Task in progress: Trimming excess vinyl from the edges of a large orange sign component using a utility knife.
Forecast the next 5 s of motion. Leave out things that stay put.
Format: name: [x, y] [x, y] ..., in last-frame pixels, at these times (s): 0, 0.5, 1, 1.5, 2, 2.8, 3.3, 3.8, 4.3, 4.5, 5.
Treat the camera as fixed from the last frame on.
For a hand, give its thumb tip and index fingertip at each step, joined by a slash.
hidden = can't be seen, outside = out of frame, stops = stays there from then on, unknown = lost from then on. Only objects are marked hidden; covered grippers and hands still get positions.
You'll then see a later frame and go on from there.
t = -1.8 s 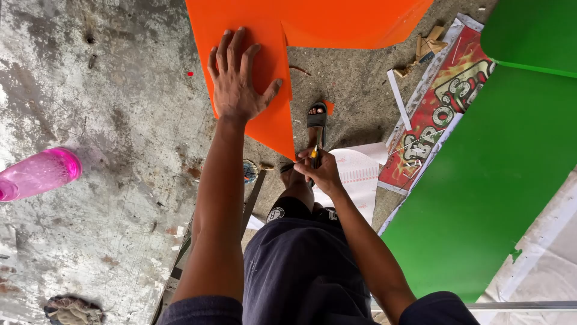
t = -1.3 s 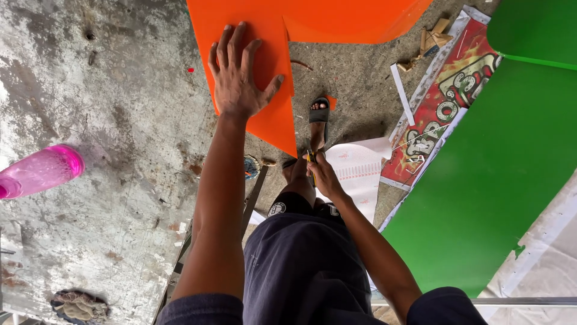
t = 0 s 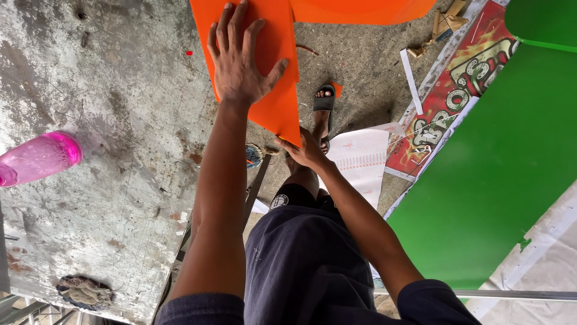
yellow and black utility knife: hidden [309, 146] [328, 140] [321, 153] [307, 157] [329, 141] [319, 148] [325, 141] [351, 69] [359, 61] [319, 90]
left hand: [290, 56]/[263, 22] [290, 55]/[264, 21] [268, 66]/[253, 45] [310, 146]/[310, 140] [312, 145]/[315, 143] [307, 147]/[310, 143] [311, 145]/[313, 142] [312, 152]/[317, 142] [309, 157]/[282, 148] [280, 115]/[272, 101] [288, 60]/[281, 41]
right hand: [276, 139]/[282, 142] [302, 149]/[299, 140] [325, 145]/[326, 145] [330, 160]/[320, 144] [326, 157]/[301, 149] [345, 140]/[329, 132] [336, 146]/[317, 144] [347, 135]/[322, 132] [356, 76]/[359, 57] [367, 62]/[371, 55] [318, 97]/[312, 82]

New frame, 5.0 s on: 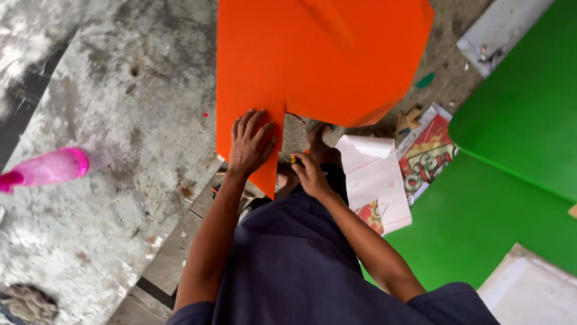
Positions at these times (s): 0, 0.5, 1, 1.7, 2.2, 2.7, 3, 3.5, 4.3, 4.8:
yellow and black utility knife: [294, 160] [282, 156] [283, 135] [288, 145] [291, 151] [292, 141] [294, 134] [285, 118] [304, 148] [316, 165]
left hand: [275, 137]/[272, 124] [278, 104]/[273, 80] [277, 106]/[273, 82] [276, 104]/[273, 81] [276, 105]/[273, 81] [278, 104]/[274, 81] [277, 106]/[272, 80] [275, 106]/[270, 81] [274, 106]/[269, 80] [274, 107]/[268, 84]
right hand: [293, 164]/[290, 153] [285, 149]/[280, 141] [281, 129]/[280, 117] [291, 107]/[293, 99] [292, 131]/[286, 126] [287, 117]/[293, 124] [293, 132]/[293, 136] [281, 116]/[276, 112] [283, 111]/[288, 106] [302, 166]/[312, 167]

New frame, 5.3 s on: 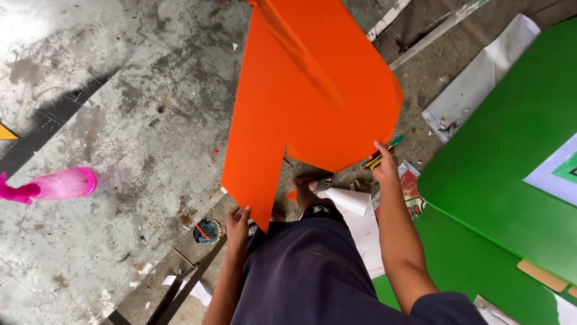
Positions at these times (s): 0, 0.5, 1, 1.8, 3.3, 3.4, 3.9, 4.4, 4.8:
yellow and black utility knife: [376, 159] [355, 152] [328, 143] [294, 129] [314, 159] [321, 163] [325, 164] [341, 164] [325, 161]
large orange vinyl-covered sign piece: [302, 90] [273, 95] [278, 88] [297, 93] stops
left hand: [253, 201]/[241, 204] [203, 191]/[193, 186] [283, 156]/[284, 158] [308, 163]/[309, 163] [294, 168]/[303, 162] [300, 166]/[305, 163] [305, 164]/[308, 163] [321, 175]/[322, 173] [323, 172]/[325, 172]
right hand: [374, 139]/[379, 145] [352, 164]/[368, 172] [309, 153]/[324, 149] [293, 148]/[298, 136] [316, 171]/[317, 164] [323, 176]/[325, 168] [328, 178]/[327, 168] [343, 175]/[343, 167] [327, 176]/[330, 168]

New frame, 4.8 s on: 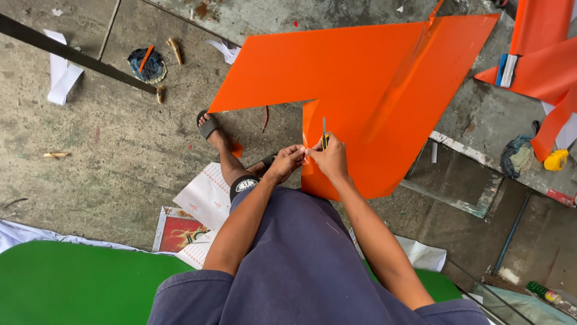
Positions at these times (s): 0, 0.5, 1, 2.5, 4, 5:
yellow and black utility knife: [325, 141] [333, 95] [318, 139] [303, 150] [277, 178] [255, 173]
left hand: [305, 148]/[305, 150] [306, 145]/[306, 149] [305, 145]/[307, 149] [283, 142]/[281, 142] [270, 142]/[266, 137] [267, 158]/[261, 153]
right hand: [310, 151]/[321, 149] [315, 107]/[328, 106] [309, 145]/[317, 143] [298, 155]/[306, 154] [273, 177]/[272, 174] [256, 168]/[260, 173]

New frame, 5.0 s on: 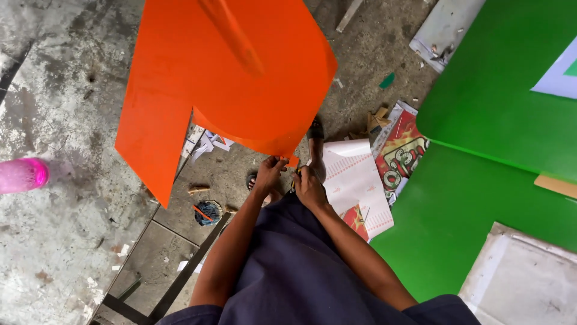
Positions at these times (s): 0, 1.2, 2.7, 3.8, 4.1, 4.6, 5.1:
yellow and black utility knife: [298, 174] [231, 143] [281, 143] [273, 165] [266, 164] [270, 147] [270, 147]
left hand: [288, 159]/[283, 162] [252, 134]/[255, 134] [245, 138]/[246, 139] [196, 203]/[199, 210] [211, 209]/[218, 214] [260, 136]/[259, 136] [260, 134]/[264, 141]
right hand: [294, 173]/[300, 169] [231, 137]/[234, 138] [276, 147]/[274, 144] [271, 163]/[269, 164] [263, 157]/[262, 155] [268, 149]/[269, 141] [269, 146]/[266, 151]

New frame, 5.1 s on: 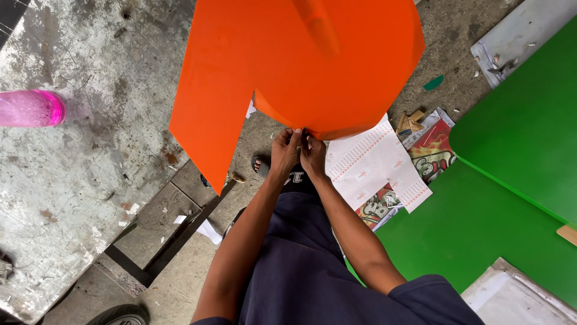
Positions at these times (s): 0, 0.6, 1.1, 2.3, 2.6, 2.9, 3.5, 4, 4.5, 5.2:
yellow and black utility knife: [305, 140] [309, 138] [306, 138] hidden hidden hidden hidden hidden [271, 158] [293, 125]
left hand: [301, 128]/[303, 135] [301, 128]/[303, 136] [301, 126]/[304, 133] [284, 119]/[287, 122] [284, 119]/[287, 123] [286, 120]/[288, 124] [284, 123]/[287, 127] [210, 176]/[204, 196] [223, 184]/[224, 185] [291, 147]/[288, 143]
right hand: [304, 139]/[300, 143] [302, 131]/[302, 131] [296, 136]/[300, 138] [288, 133]/[294, 143] [282, 131]/[288, 141] [278, 132]/[284, 142] [269, 138]/[275, 147] [266, 132]/[271, 140] [265, 158]/[270, 158] [289, 120]/[293, 108]

